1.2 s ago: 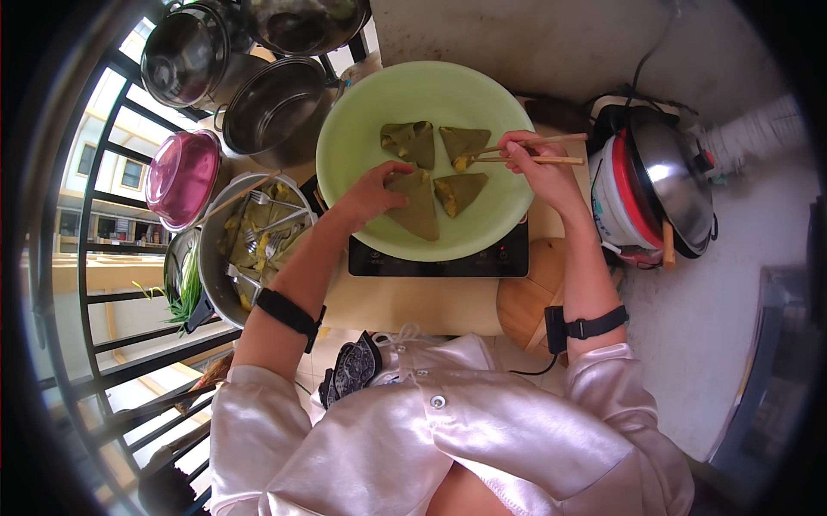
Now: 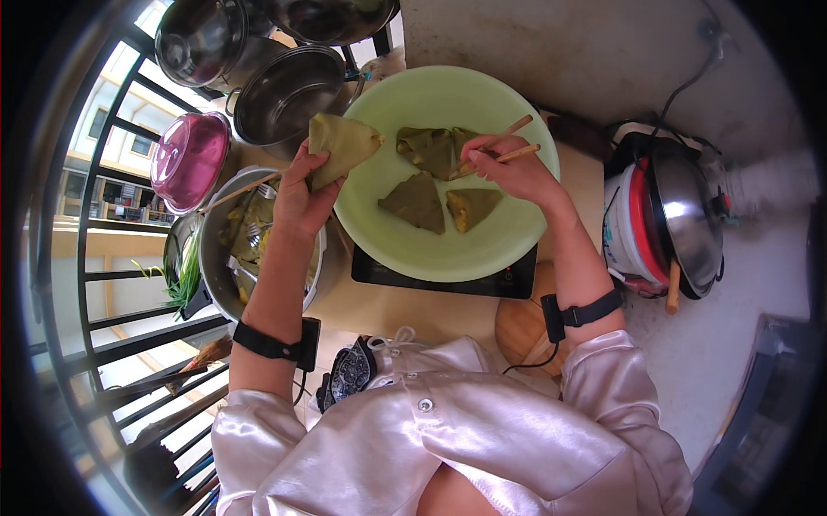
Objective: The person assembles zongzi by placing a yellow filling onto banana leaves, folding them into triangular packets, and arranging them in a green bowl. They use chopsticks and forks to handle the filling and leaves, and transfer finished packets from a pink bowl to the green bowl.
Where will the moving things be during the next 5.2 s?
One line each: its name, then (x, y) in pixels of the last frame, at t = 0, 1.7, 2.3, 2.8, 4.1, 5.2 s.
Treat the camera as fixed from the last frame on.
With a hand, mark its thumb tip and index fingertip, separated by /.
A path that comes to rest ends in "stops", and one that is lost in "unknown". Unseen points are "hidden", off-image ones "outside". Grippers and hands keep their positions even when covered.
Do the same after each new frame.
pair of wooden chopsticks: (495, 148) (564, 204) (521, 191) (360, 224) (301, 216) (298, 220)
triangular leaf-wrapped zongzi: (340, 147) (430, 143) stops
left hand: (322, 154)/(322, 130) (425, 137)/(419, 117) (390, 112)/(394, 91) (221, 265)/(224, 252) (276, 282)/(272, 279) (279, 282)/(274, 276)
right hand: (474, 153)/(469, 156) (561, 193)/(548, 187) (509, 177)/(497, 169) (347, 208)/(336, 207) (287, 202)/(290, 215) (282, 212)/(287, 226)

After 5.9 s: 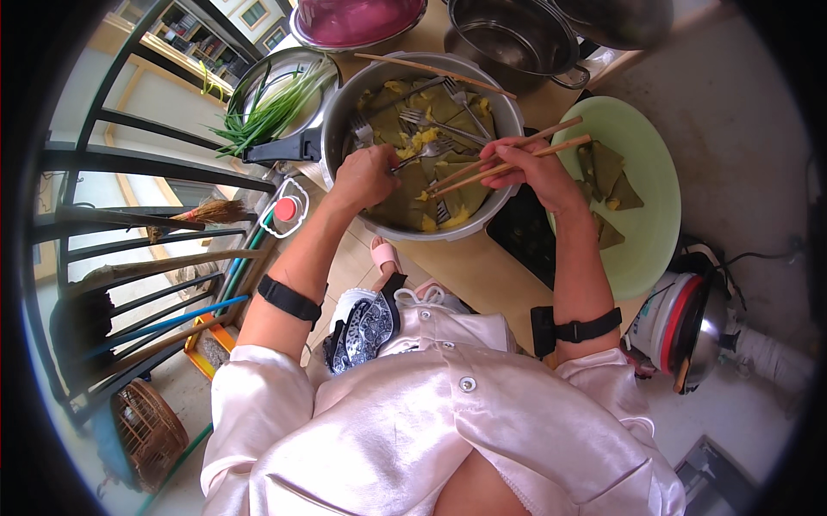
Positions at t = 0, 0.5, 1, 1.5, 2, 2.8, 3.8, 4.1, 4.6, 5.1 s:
pair of wooden chopsticks: (509, 159) (501, 160) (507, 165) (501, 165) (488, 151) (508, 125) (501, 146) (513, 148) (514, 147) (545, 154)
triangular leaf-wrapped zongzi: (406, 203) (406, 203) (406, 203) (406, 203) (406, 203) (406, 203) (406, 203) (415, 201) (426, 170) (400, 112)
left hand: (393, 182)/(392, 166) (384, 171)/(386, 155) (372, 156)/(374, 135) (374, 161)/(373, 139) (378, 163)/(375, 142) (371, 162)/(368, 140) (403, 193)/(402, 165) (404, 202)/(400, 185) (414, 168)/(418, 146) (384, 105)/(405, 82)
right hand: (499, 145)/(485, 154) (509, 140)/(490, 149) (502, 146)/(488, 156) (497, 146)/(485, 159) (480, 132)/(470, 148) (512, 108)/(497, 110) (498, 121)/(483, 136) (516, 123)/(500, 136) (511, 126)/(494, 139) (561, 134)/(539, 134)

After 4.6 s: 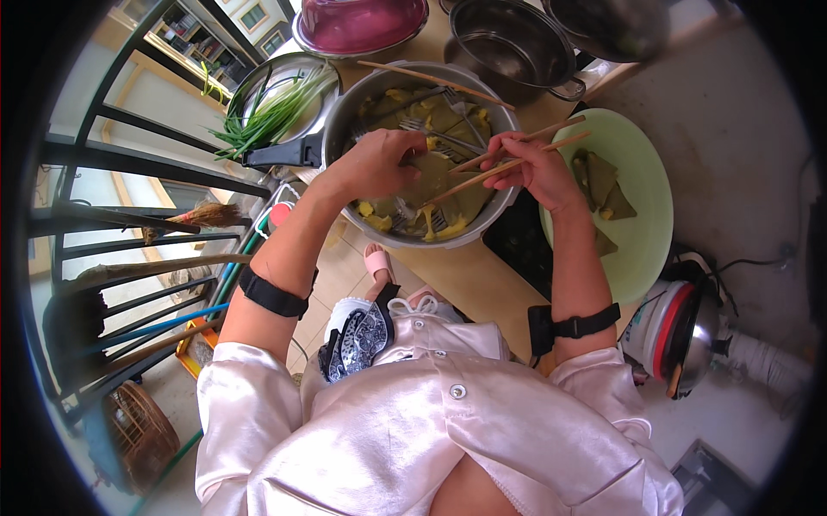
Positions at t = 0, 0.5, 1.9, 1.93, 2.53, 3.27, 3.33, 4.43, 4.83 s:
pair of wooden chopsticks: (510, 157) (540, 165) (545, 217) (544, 213) (515, 225) (630, 234) (586, 201) (674, 240) (666, 232)
triangular leaf-wrapped zongzi: (424, 178) (405, 119) (411, 149) (414, 149) (439, 152) (487, 161) (523, 164) (670, 283) (667, 285)
left hand: (412, 176)/(417, 154) (386, 114)/(406, 91) (378, 158)/(403, 125) (377, 158)/(403, 125) (379, 127)/(427, 108) (439, 144)/(457, 98) (464, 148)/(480, 95) (619, 273)/(618, 254) (618, 283)/(619, 266)
right hand: (508, 136)/(492, 149) (557, 144)/(535, 145) (534, 240)/(533, 220) (538, 231)/(538, 208) (508, 248)/(512, 229) (619, 213)/(596, 193) (573, 190)/(555, 173) (652, 246)/(646, 228) (649, 241)/(639, 236)

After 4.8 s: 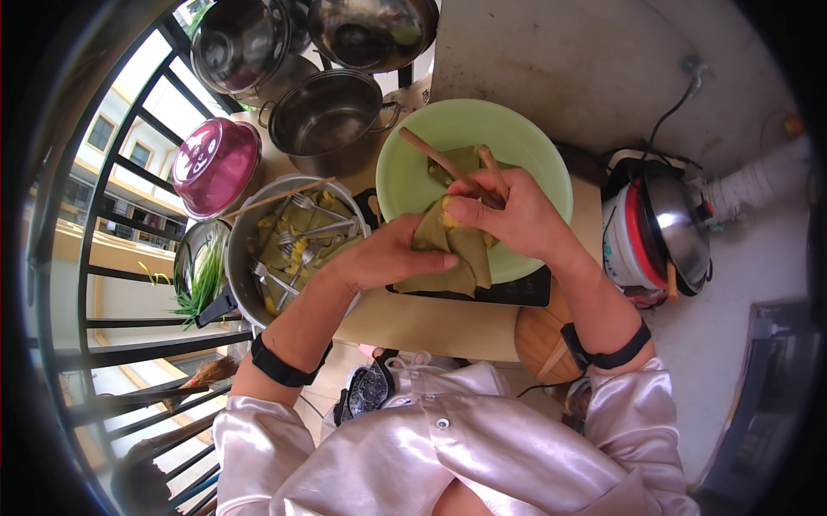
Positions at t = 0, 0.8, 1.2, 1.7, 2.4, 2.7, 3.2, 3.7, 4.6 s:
pair of wooden chopsticks: (476, 183) (478, 179) (501, 191) (516, 192) (551, 160) (515, 178) (470, 207) (474, 206) (498, 168)
triangular leaf-wrapped zongzi: (447, 248) (442, 228) (453, 210) (471, 207) (468, 154) (470, 187) (458, 230) (465, 229) (487, 227)
left hand: (459, 265)/(466, 245) (439, 226)/(452, 206) (445, 201)/(453, 190) (464, 201)/(470, 185) (452, 152)/(456, 126) (465, 180)/(464, 157) (453, 228)/(452, 213) (452, 229)/(451, 210) (434, 202)/(440, 183)
right hand: (448, 210)/(458, 207) (460, 198)/(454, 191) (468, 203)/(460, 186) (491, 221)/(474, 184) (515, 149)/(506, 153) (484, 182)/(486, 180) (470, 226)/(477, 227) (476, 224)/(482, 226) (511, 182)/(507, 182)

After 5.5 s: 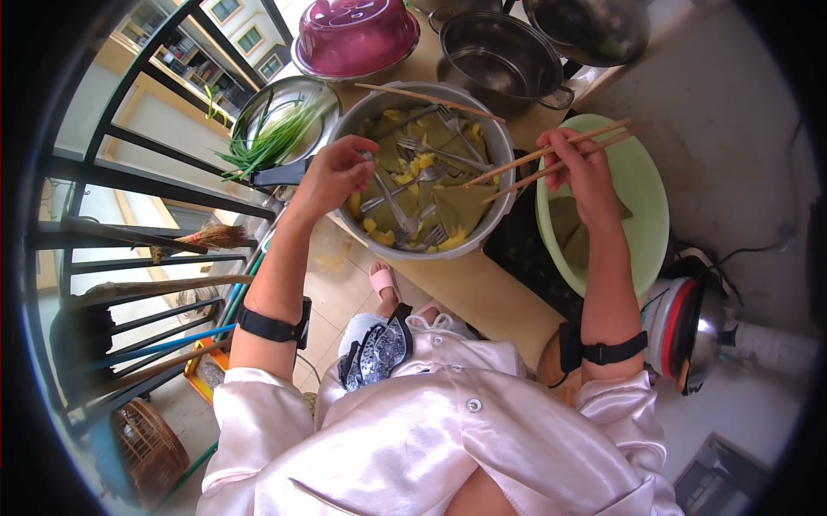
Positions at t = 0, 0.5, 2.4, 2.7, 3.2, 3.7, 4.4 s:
pair of wooden chopsticks: (552, 157) (534, 136) (533, 130) (540, 130) (605, 170) (550, 215) (532, 241)
triangular leaf-wrapped zongzi: (463, 206) (463, 206) (471, 206) (471, 207) (444, 190) (375, 144) (440, 136)
left hand: (373, 164)/(377, 152) (436, 190)/(445, 171) (466, 211)/(470, 193) (468, 213)/(472, 195) (440, 188)/(441, 173) (338, 136)/(381, 121) (380, 107)/(442, 98)
right hand: (556, 131)/(544, 146) (524, 115)/(520, 133) (516, 116)/(518, 139) (525, 112)/(526, 133) (616, 141)/(595, 152) (589, 232)/(557, 221) (520, 277)/(527, 281)

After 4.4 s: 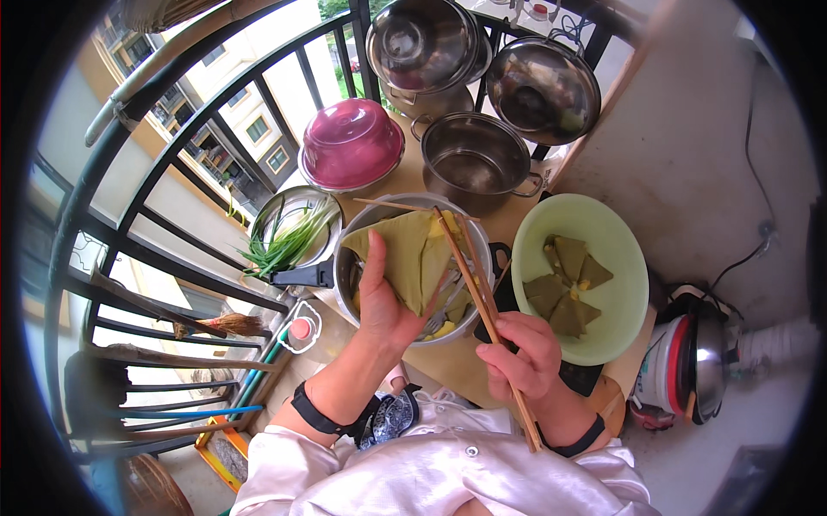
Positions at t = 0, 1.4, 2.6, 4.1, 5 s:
pair of wooden chopsticks: (488, 320) (630, 281) (601, 305) (588, 300) (584, 313)
triangular leaf-wrapped zongzi: (407, 254) (589, 241) (567, 287) (548, 303) (543, 301)
left hand: (368, 230)/(414, 218) (539, 191)/(566, 190) (552, 275)/(551, 272) (531, 289)/(525, 273) (520, 302)/(517, 276)
right hand: (485, 348)/(484, 349) (603, 261)/(609, 283) (584, 298)/(587, 297) (568, 313)/(585, 303) (554, 320)/(569, 309)

